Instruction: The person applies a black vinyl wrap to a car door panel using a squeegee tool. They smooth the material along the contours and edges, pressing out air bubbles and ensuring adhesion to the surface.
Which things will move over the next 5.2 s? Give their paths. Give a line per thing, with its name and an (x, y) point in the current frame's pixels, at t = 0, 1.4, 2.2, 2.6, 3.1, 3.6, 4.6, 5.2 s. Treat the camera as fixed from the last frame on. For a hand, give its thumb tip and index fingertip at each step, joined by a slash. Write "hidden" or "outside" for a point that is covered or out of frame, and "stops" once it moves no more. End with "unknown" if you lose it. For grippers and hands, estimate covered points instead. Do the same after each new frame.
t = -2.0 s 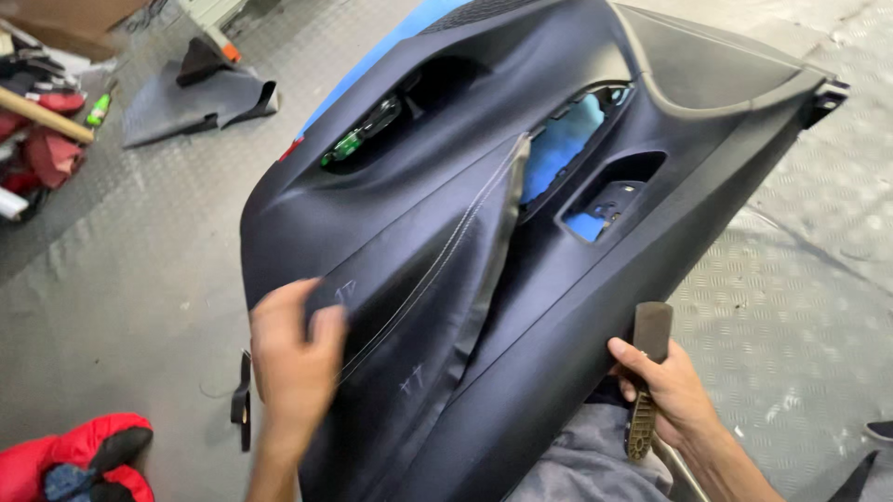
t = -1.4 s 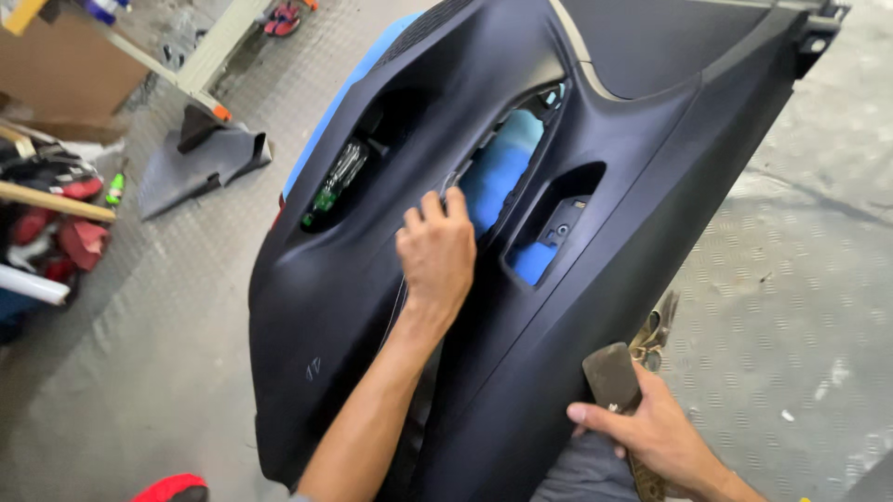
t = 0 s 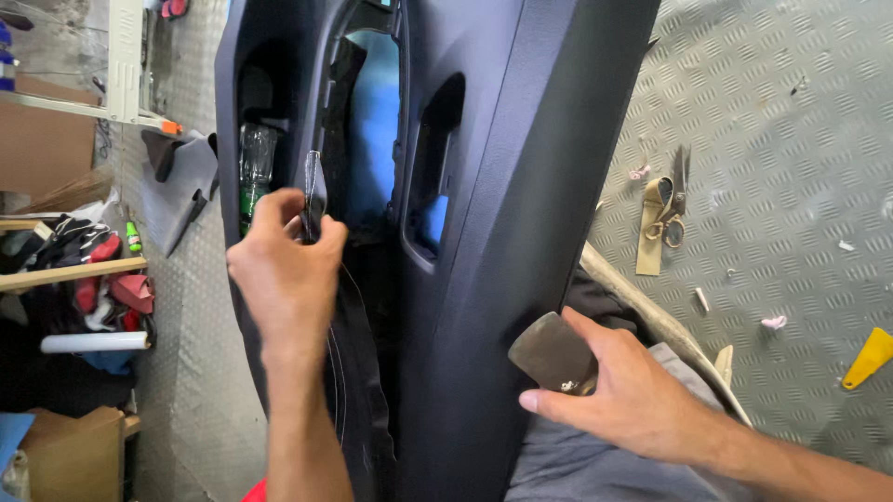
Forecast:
squeegee tool with grey blade and gold ribbed handle: (593, 379) (475, 267) (368, 200) (374, 196) (365, 183) (360, 182) (366, 170) (362, 189)
black vinyl piece with white stitching: (349, 356) (349, 380) (347, 376) (358, 356) (337, 349) (324, 340) (328, 342) (347, 331)
left hand: (325, 214)/(301, 201) (299, 207)/(273, 197) (273, 217)/(252, 208) (286, 186)/(275, 189) (297, 176)/(272, 169) (275, 174)/(276, 166) (293, 194)/(276, 188) (261, 177)/(262, 155)
right hand: (525, 400)/(552, 303) (424, 245)/(429, 242) (307, 183)/(310, 175) (314, 171)/(315, 158) (316, 147)/(315, 136) (322, 138)/(320, 122) (301, 167)/(308, 165) (301, 189)/(306, 188)

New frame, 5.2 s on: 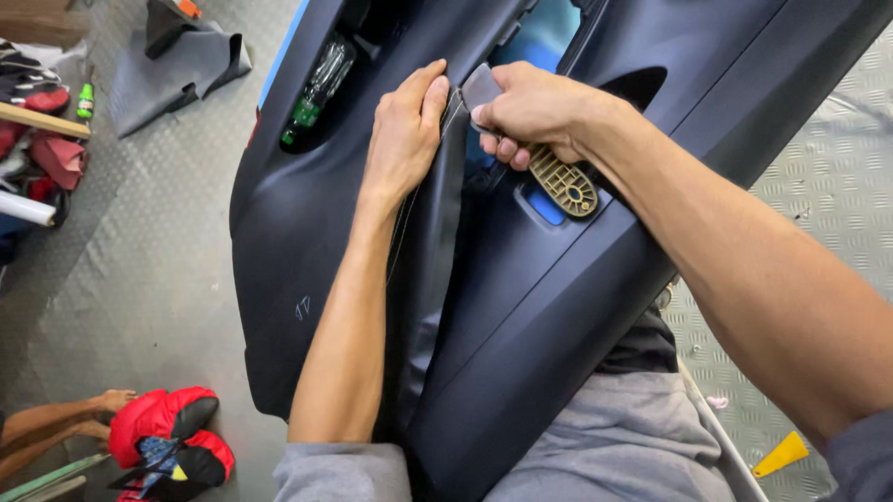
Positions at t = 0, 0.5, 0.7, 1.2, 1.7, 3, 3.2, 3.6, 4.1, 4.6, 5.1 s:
black vinyl piece with white stitching: (421, 265) (418, 270) (421, 271) (420, 268) (421, 270) (439, 286) (445, 270) (447, 266) (446, 270) stops
left hand: (439, 84)/(439, 68) (462, 105)/(434, 71) (462, 109)/(436, 69) (466, 115)/(439, 66) (464, 120)/(450, 61) (471, 141)/(470, 129) (473, 138)/(470, 127) (475, 135)/(472, 121) (469, 146)/(466, 103) (475, 146)/(471, 111) (483, 161)/(474, 128)
right hand: (475, 114)/(476, 116) (480, 113)/(480, 122) (486, 107)/(483, 115) (482, 108)/(477, 117) (483, 110)/(480, 114) (497, 106)/(494, 125) (501, 98)/(497, 121) (500, 102)/(497, 122) (508, 106)/(497, 128) (510, 117)/(498, 133) (496, 125)/(486, 137)

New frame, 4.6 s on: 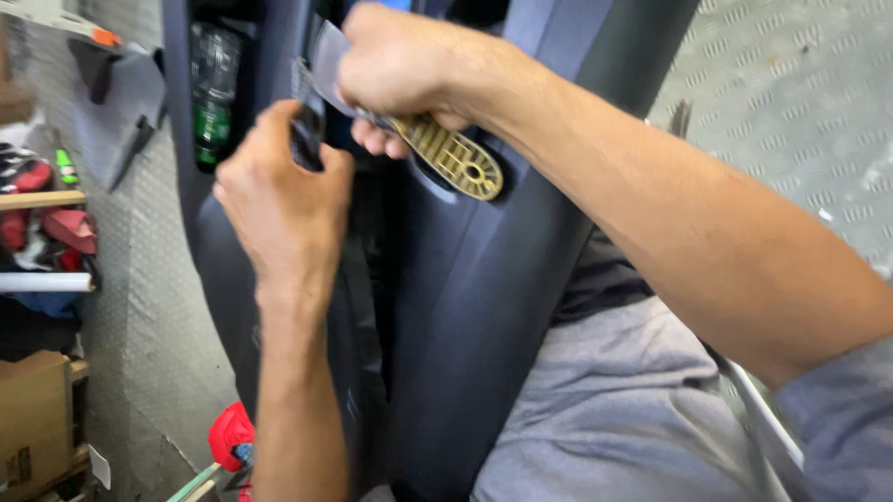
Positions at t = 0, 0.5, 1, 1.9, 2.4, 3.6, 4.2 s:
squeegee tool with grey blade and gold ribbed handle: (403, 120) (401, 124) (401, 126) (393, 120) (394, 123) (404, 145) (403, 151)
black vinyl piece with white stitching: (352, 300) (346, 299) (343, 307) (340, 311) (341, 310) (337, 305) (335, 313)
left hand: (323, 142)/(294, 105) (342, 155)/(309, 123) (314, 153)/(262, 103) (309, 155)/(262, 106) (311, 157)/(264, 108) (313, 154)/(263, 105) (300, 152)/(256, 103)
right hand: (347, 90)/(349, 112) (337, 105)/(337, 123) (317, 112)/(320, 116) (316, 97)/(320, 100) (317, 104)/(324, 106) (326, 138)/(331, 141) (328, 138)/(327, 143)

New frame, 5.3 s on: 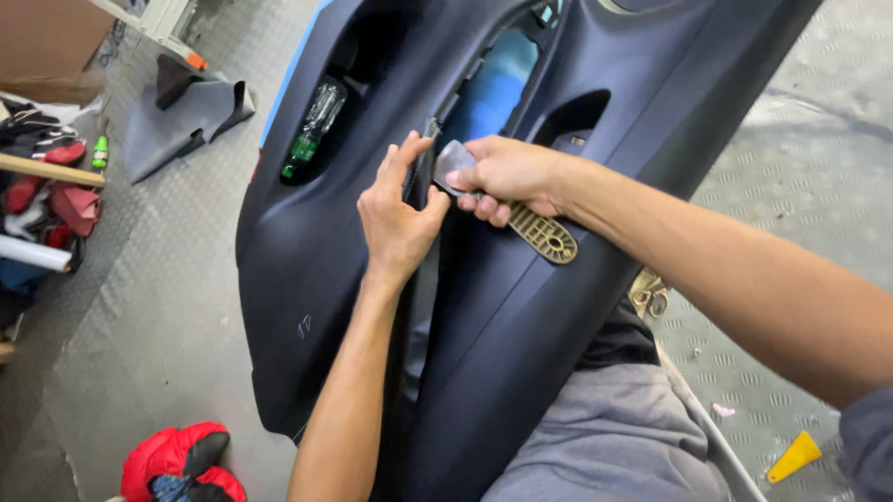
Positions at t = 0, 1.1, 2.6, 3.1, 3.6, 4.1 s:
squeegee tool with grey blade and gold ribbed handle: (505, 204) (501, 194) (500, 189) (506, 184) (496, 188) (508, 217)
left hand: (436, 186)/(423, 138) (441, 179)/(419, 127) (438, 184)/(413, 130) (437, 188)/(419, 139) (437, 190)/(409, 135) (443, 202)/(412, 157)
right hand: (451, 178)/(449, 181) (448, 171)/(451, 177) (451, 157)/(450, 161) (468, 147)/(464, 149) (453, 152)/(450, 153) (459, 184)/(456, 185)

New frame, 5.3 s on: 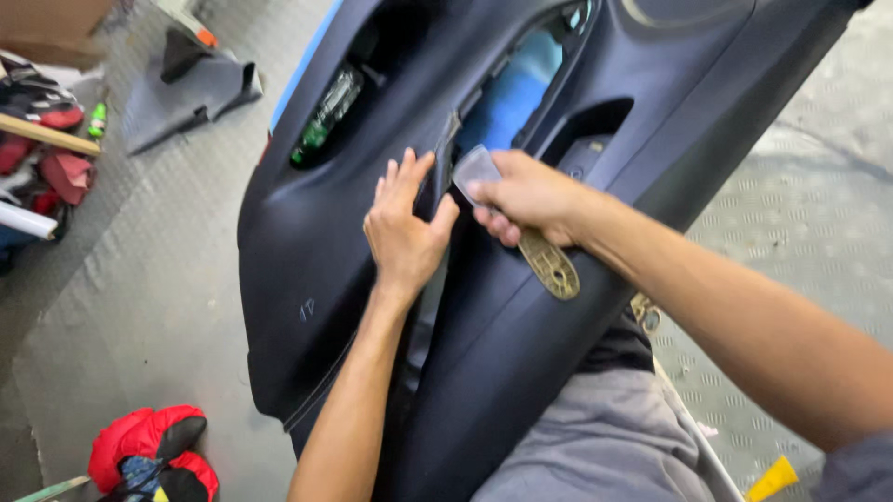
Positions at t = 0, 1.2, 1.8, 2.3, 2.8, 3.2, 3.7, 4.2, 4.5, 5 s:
squeegee tool with grey blade and gold ribbed handle: (518, 223) (519, 204) (516, 229) (518, 219) (519, 221) (522, 208) (511, 226) (513, 226) (512, 224) (516, 209)

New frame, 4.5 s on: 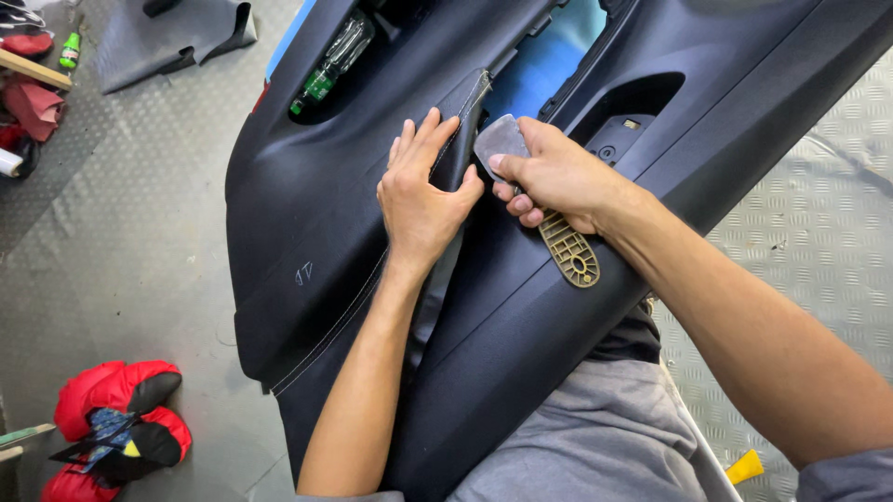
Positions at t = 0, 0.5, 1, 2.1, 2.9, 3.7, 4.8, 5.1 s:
squeegee tool with grey blade and gold ribbed handle: (537, 202) (542, 186) (522, 210) (539, 190) (522, 204) (527, 195) (530, 219) (535, 208)
right hand: (491, 158)/(492, 155) (482, 154)/(481, 151) (488, 155)/(488, 149) (482, 153)/(482, 151) (490, 155)/(486, 153) (486, 155)/(484, 147) (482, 176)/(482, 171) (480, 174)/(482, 171)

